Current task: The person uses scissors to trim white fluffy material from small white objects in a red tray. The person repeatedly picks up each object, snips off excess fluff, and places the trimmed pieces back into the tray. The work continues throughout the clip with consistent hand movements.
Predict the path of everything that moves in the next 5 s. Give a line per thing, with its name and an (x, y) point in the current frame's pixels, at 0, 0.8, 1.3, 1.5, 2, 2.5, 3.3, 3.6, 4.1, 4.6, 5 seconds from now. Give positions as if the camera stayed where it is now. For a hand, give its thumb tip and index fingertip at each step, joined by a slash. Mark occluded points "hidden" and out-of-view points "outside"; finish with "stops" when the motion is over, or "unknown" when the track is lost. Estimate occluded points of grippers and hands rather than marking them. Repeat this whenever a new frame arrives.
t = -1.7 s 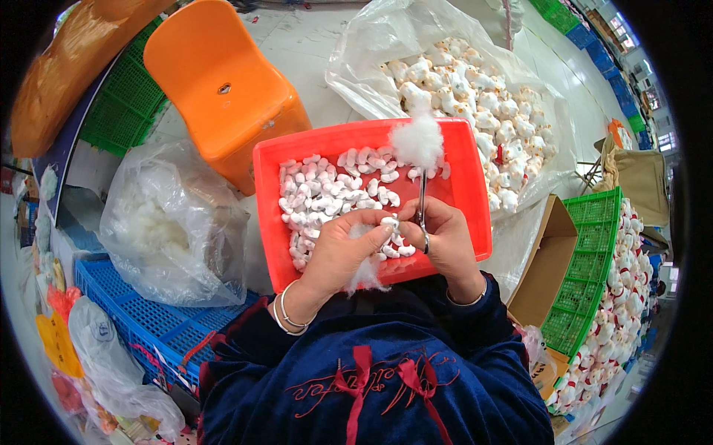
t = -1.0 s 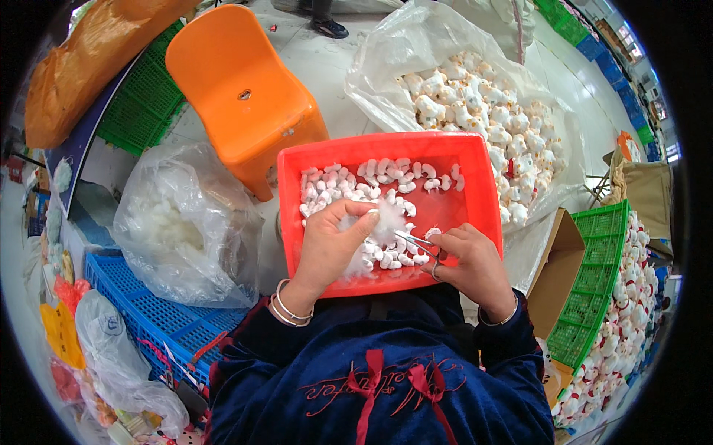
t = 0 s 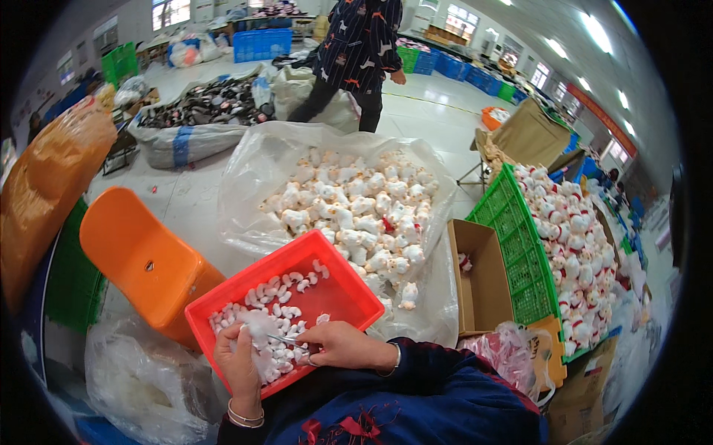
metal scissors-style forceps: (290, 342) (298, 347) (312, 349) (312, 353) (298, 334) (294, 335) (293, 331) (286, 330) (296, 326) (304, 325) (311, 325)
small white fabric piece: (244, 327) (243, 334) (263, 343) (265, 349) (241, 335) (246, 331) (236, 324) (237, 325) (242, 328) (255, 325) (267, 322)
wad of white stuffing: (262, 363) (246, 368) hidden hidden hidden hidden hidden hidden hidden hidden (272, 364)
fluffy white tuft: (257, 326) (261, 333) (280, 344) (283, 349) (266, 338) (265, 328) (266, 327) (262, 327) (264, 328) (273, 322) (279, 318)
left hand: (245, 331)/(245, 329) (243, 336)/(245, 337) (265, 350)/(267, 350) (266, 353)/(268, 351) (243, 332)/(246, 333) (248, 330)/(250, 338) (236, 323)/(236, 324) (237, 323)/(239, 326) (246, 326)/(246, 327) (259, 330)/(264, 330) (271, 326)/(278, 328)
right hand: (303, 362)/(298, 343) (322, 366)/(316, 355) (335, 364)/(334, 350) (338, 372)/(339, 354) (336, 356)/(318, 325) (325, 346)/(322, 334) (320, 346)/(308, 324) (323, 341)/(316, 322) (330, 339)/(324, 318) (326, 336)/(327, 326) (338, 340)/(331, 325)

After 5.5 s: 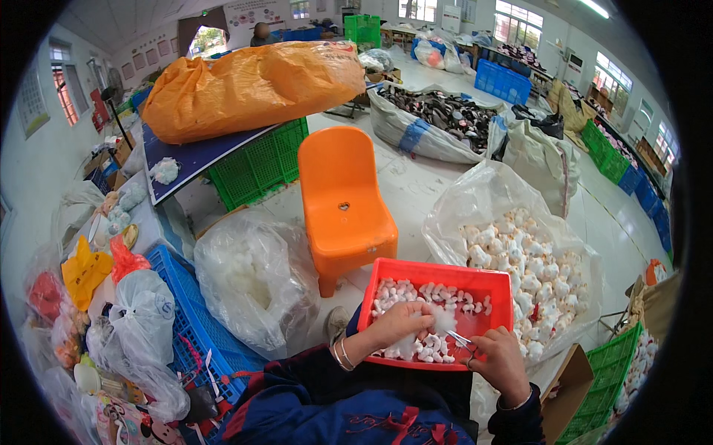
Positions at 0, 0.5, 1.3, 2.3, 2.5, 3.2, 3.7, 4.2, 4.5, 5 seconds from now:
metal scissors-style forceps: (460, 339) (464, 339) hidden (460, 335) (457, 334) (448, 341) (452, 337) (456, 333) (460, 333) (449, 329)
small white fabric piece: (431, 315) (435, 319) hidden (421, 299) (419, 302) (417, 316) (412, 290) (417, 307) (418, 296) (418, 300)
wad of white stuffing: (402, 346) (410, 345) hidden (392, 326) (390, 327) (391, 335) (388, 319) (389, 327) stops
left hand: (432, 320)/(436, 325) (434, 323)/(436, 321) (423, 316)/(423, 319) (419, 303)/(421, 298) (419, 303)/(420, 300) (416, 317)/(419, 312) (415, 300)/(418, 296) (418, 309)/(421, 305) (417, 300)/(417, 300) (417, 301)/(418, 300)
right hand: (464, 366)/(471, 345) (473, 365)/(477, 343) (464, 363)/(473, 353) (469, 358)/(474, 351) (465, 359)/(470, 352) (458, 367)/(465, 355) (457, 351)/(473, 328) (467, 349)/(471, 343) (463, 358)/(477, 336) (458, 353)/(462, 346)

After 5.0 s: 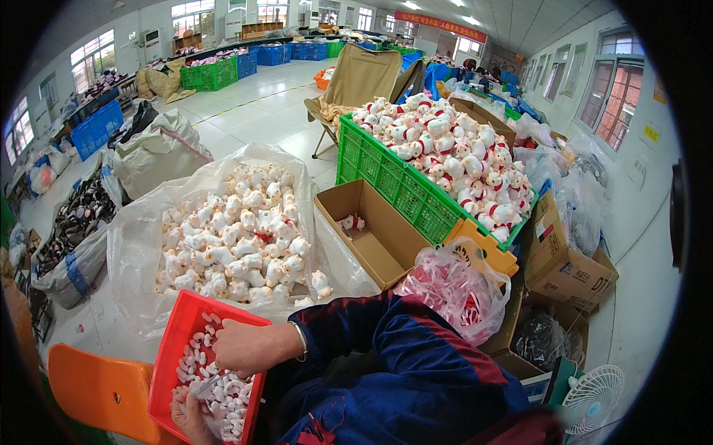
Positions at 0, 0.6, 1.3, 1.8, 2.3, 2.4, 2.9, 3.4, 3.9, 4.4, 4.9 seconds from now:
metal scissors-style forceps: (217, 377) (212, 378) (220, 378) (221, 375) (212, 377) (214, 377) (212, 384) (218, 384) (215, 407) (211, 390) (204, 388)
small white fabric piece: (191, 390) (181, 393) (189, 394) (204, 391) (191, 396) (194, 393) (183, 398) (194, 394) (179, 392) (180, 389) (172, 392)
wad of white stuffing: (213, 424) (205, 427) (216, 423) (224, 423) (217, 428) (218, 427) (207, 426) (215, 426) (192, 416) (187, 409) (181, 412)
left hand: (191, 393)/(191, 389) (181, 395)/(184, 391) (188, 397)/(189, 391) (201, 395)/(202, 389) (189, 400)/(188, 393) (192, 399)/(192, 392) (178, 401)/(182, 398) (192, 397)/(191, 390) (185, 399)/(175, 396) (185, 397)/(180, 389) (177, 399)/(171, 392)
right hand: (247, 372)/(240, 365) (245, 377)/(232, 367) (258, 381)/(214, 361) (248, 369)/(227, 364) (242, 368)/(221, 362) (241, 368)/(226, 364) (241, 387)/(206, 368) (242, 384)/(232, 375) (232, 426)/(239, 426) (234, 406)/(224, 389) (234, 397)/(213, 376)

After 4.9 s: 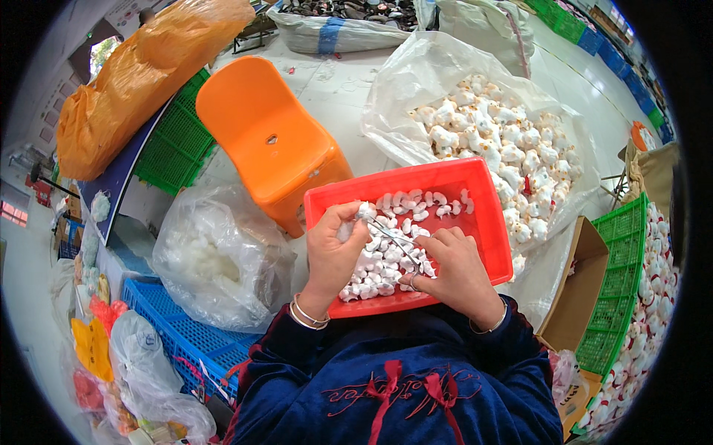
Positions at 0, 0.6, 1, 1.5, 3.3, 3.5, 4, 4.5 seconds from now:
metal scissors-style forceps: (397, 241) (402, 245) (397, 241) (406, 242) (414, 246) (416, 248) (406, 251) (413, 248)
small white fabric piece: (365, 211) (363, 211) (364, 211) (374, 220) (379, 225) (378, 228) (370, 229) (371, 229)
wad of white stuffing: (346, 233) (353, 261) (357, 263) (355, 266) (360, 269) stops
left hand: (361, 221)/(364, 210) (361, 220)/(365, 210) (365, 219)/(367, 207) (370, 228)/(374, 217) (377, 232)/(384, 221) (376, 236)/(382, 222) (370, 233)/(377, 225) (370, 233)/(376, 223)
right hand: (410, 279)/(418, 244) (418, 277)/(422, 248) (409, 278)/(415, 250) (417, 273)/(422, 256) (439, 278)/(438, 257) (442, 278)/(441, 258) (430, 284)/(431, 258) (436, 277)/(438, 253)

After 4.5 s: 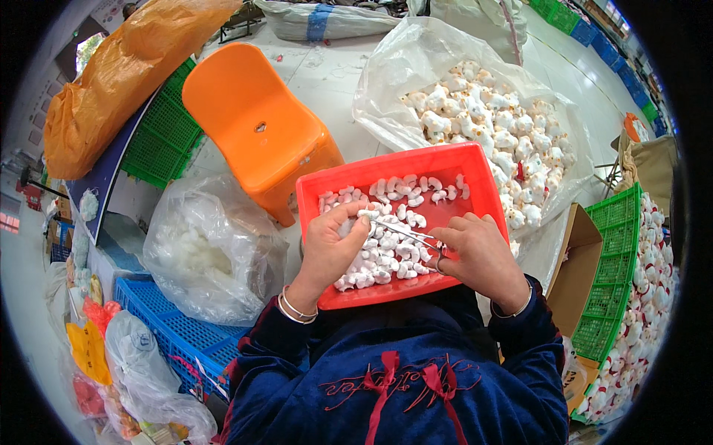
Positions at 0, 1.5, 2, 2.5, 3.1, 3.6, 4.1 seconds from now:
metal scissors-style forceps: (410, 235) (435, 197) (523, 167) (528, 170) (434, 232) (448, 215) (429, 217)
small white fabric piece: (367, 216) (396, 230) hidden hidden hidden hidden hidden
small white fabric piece: hidden hidden (448, 240) (444, 246) (419, 253) (404, 252) (387, 241)
wad of white stuffing: (352, 260) (370, 270) (366, 217) (379, 236) (395, 259) (384, 293) (368, 282)
left hand: (366, 220)/(372, 209) (389, 227)/(395, 223) (389, 218)/(390, 210) (444, 247)/(436, 240) (414, 260)/(415, 251) (400, 256)/(404, 257) (377, 234)/(382, 239)
right hand: (434, 264)/(436, 240) (402, 232)/(400, 222) (527, 199)/(500, 194) (511, 198)/(501, 192) (423, 259)/(426, 247) (412, 255)/(415, 245) (434, 259)/(433, 236)

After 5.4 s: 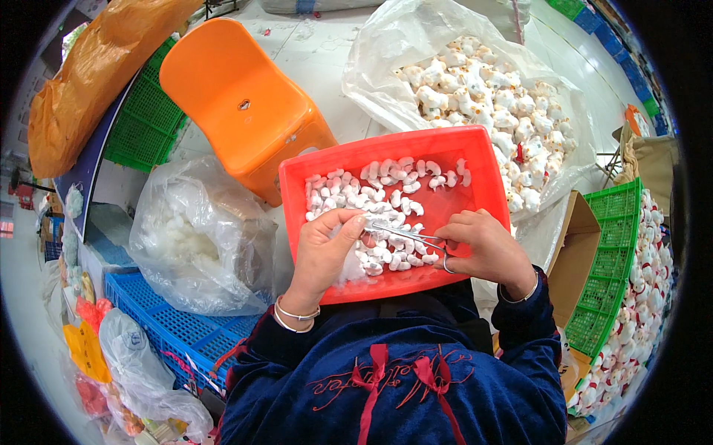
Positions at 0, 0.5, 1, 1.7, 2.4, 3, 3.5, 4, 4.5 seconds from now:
metal scissors-style forceps: (410, 236) (412, 239) (417, 250) (416, 254) (420, 247) (421, 246) (435, 237) (429, 236) (423, 240)
small white fabric piece: (367, 222) (376, 227) (380, 240) (380, 243) (378, 238) (377, 238) (390, 227) (384, 215) (381, 214)
wad of white stuffing: (351, 267) (351, 270) (339, 273) (331, 272) (333, 271) (339, 270) (342, 267) (349, 263) (354, 261)
left hand: (361, 221)/(369, 218) (365, 226)/(375, 227) (368, 236)/(371, 238) (368, 246)/(369, 246) (368, 235)/(371, 231) (360, 231)/(365, 231) (386, 219)/(380, 238) (376, 212)/(380, 216) (373, 213)/(380, 216)
right hand: (441, 265)/(441, 241) (435, 272)/(437, 245) (441, 294)/(432, 252) (439, 295)/(427, 256) (450, 281)/(447, 252) (462, 273)/(461, 250) (478, 255)/(481, 241) (459, 275)/(464, 249) (445, 274)/(452, 255)

